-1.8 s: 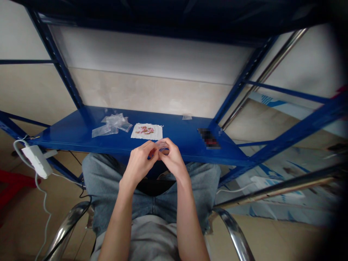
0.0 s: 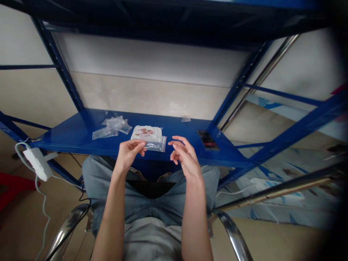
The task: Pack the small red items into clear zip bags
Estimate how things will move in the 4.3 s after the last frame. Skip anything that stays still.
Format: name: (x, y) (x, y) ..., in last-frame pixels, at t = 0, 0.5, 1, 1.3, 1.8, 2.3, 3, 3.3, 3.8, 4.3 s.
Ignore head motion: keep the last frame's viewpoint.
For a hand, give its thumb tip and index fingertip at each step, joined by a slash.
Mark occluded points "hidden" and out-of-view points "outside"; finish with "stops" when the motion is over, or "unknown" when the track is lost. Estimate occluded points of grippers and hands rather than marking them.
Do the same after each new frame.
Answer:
clear zip bag: (155, 144) (147, 122) (155, 123) (156, 124) (159, 126) (156, 124) stops
left hand: (146, 143)/(146, 143) (145, 120)/(145, 122) (152, 120)/(152, 121) (152, 122)/(154, 123) (156, 123)/(158, 124) (153, 123)/(153, 124) (152, 122)/(154, 121) stops

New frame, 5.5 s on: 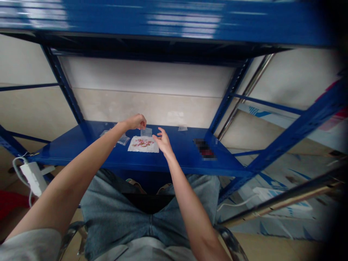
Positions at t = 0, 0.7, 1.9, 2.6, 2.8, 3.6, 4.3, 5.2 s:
clear zip bag: (146, 133) (148, 133) (147, 131) (136, 130) (111, 128) (106, 139) (103, 146) (103, 146)
clear zip bag: hidden hidden hidden hidden hidden (114, 134) (115, 131) (143, 160)
left hand: (144, 129)/(144, 130) (143, 129)/(143, 131) (142, 129)/(142, 129) (137, 131)/(135, 135) (118, 129)/(117, 133) (108, 134)/(105, 144) (122, 176)/(122, 195) (151, 164)/(155, 158)
right hand: (153, 137)/(157, 130) (151, 130)/(150, 131) (150, 128)/(149, 130) (157, 130)/(157, 128) (158, 136)/(157, 133) (146, 137)/(145, 139) (121, 126)/(121, 128) (149, 159)/(143, 162)

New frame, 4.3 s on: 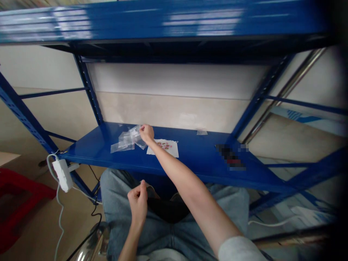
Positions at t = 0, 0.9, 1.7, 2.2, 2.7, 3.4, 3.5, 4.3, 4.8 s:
clear zip bag: (136, 133) (176, 167) hidden hidden (167, 177) (163, 170) (163, 170) (169, 177) (167, 182)
left hand: (145, 180)/(145, 199) (177, 170)/(181, 164) (176, 187)/(183, 185) (174, 187)/(178, 187) (175, 174)/(170, 177) (174, 167)/(168, 170) (174, 167)/(168, 170) (179, 172)/(172, 174) (178, 172)/(171, 173)
right hand: (141, 128)/(141, 129) (176, 166)/(170, 168) (174, 195)/(168, 190) (173, 197)/(169, 197) (178, 142)/(174, 142) (175, 144)/(173, 144) (175, 143)/(173, 142) (174, 145)/(172, 145) (172, 146)/(172, 146)

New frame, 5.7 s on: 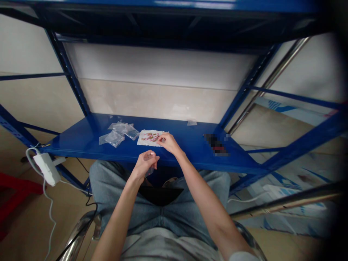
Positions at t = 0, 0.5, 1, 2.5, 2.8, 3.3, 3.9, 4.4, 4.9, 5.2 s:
clear zip bag: (149, 166) (149, 164) (150, 161) (149, 160) (148, 158) (150, 157) (149, 165) (147, 162) (146, 161) (149, 159)
small red item: hidden hidden hidden (160, 136) (158, 133) (151, 137) hidden hidden hidden hidden
left hand: (160, 157)/(155, 157) (160, 153)/(154, 154) (162, 150)/(157, 151) (158, 146)/(152, 149) (159, 145)/(153, 147) (161, 145)/(156, 146) (158, 153)/(154, 154) (157, 151)/(152, 152) (158, 149)/(152, 151) (162, 147)/(157, 150)
right hand: (157, 141)/(158, 143) (157, 141)/(158, 143) (154, 140)/(154, 142) (159, 136)/(158, 137) (157, 132)/(156, 132) (153, 136)/(150, 139) (160, 134)/(159, 134) (160, 134)/(159, 135) (157, 131)/(155, 132) (151, 143)/(151, 148)

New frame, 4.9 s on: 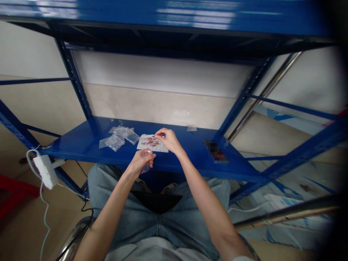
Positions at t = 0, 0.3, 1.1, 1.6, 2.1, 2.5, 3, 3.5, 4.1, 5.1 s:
clear zip bag: (145, 166) (148, 164) (167, 181) (158, 183) (161, 181) (162, 187) (160, 183) (164, 183) (165, 185) (184, 149)
left hand: (158, 154)/(152, 155) (162, 152)/(157, 155) (167, 187)/(168, 184) (159, 172)/(159, 177) (159, 171)/(161, 176) (163, 176)/(162, 180) (158, 169)/(158, 176) (161, 181)/(161, 182) (157, 185)/(161, 185) (161, 186)/(158, 188)
right hand: (157, 136)/(155, 137) (151, 148)/(151, 152) (169, 170)/(169, 175) (166, 173)/(166, 177) (169, 172)/(170, 178) (163, 178)/(164, 181) (167, 174)/(169, 178) (170, 176)/(172, 180) (170, 180)/(167, 185) (167, 139)/(163, 135)

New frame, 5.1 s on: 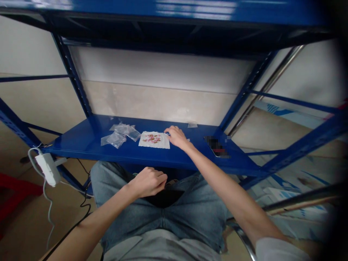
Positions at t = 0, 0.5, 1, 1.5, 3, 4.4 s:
clear zip bag: (133, 134) (132, 129) (146, 150) (158, 175) hidden (157, 154)
left hand: (165, 182)/(161, 184) (160, 177)/(157, 181) (151, 154)/(156, 168) (161, 170)/(170, 174) (159, 150)/(163, 149) (167, 147)/(164, 148)
right hand: (169, 136)/(165, 132) (139, 130)/(138, 132) (155, 154)/(153, 154) (161, 166)/(163, 165) (158, 156)/(154, 158) (160, 138)/(159, 138)

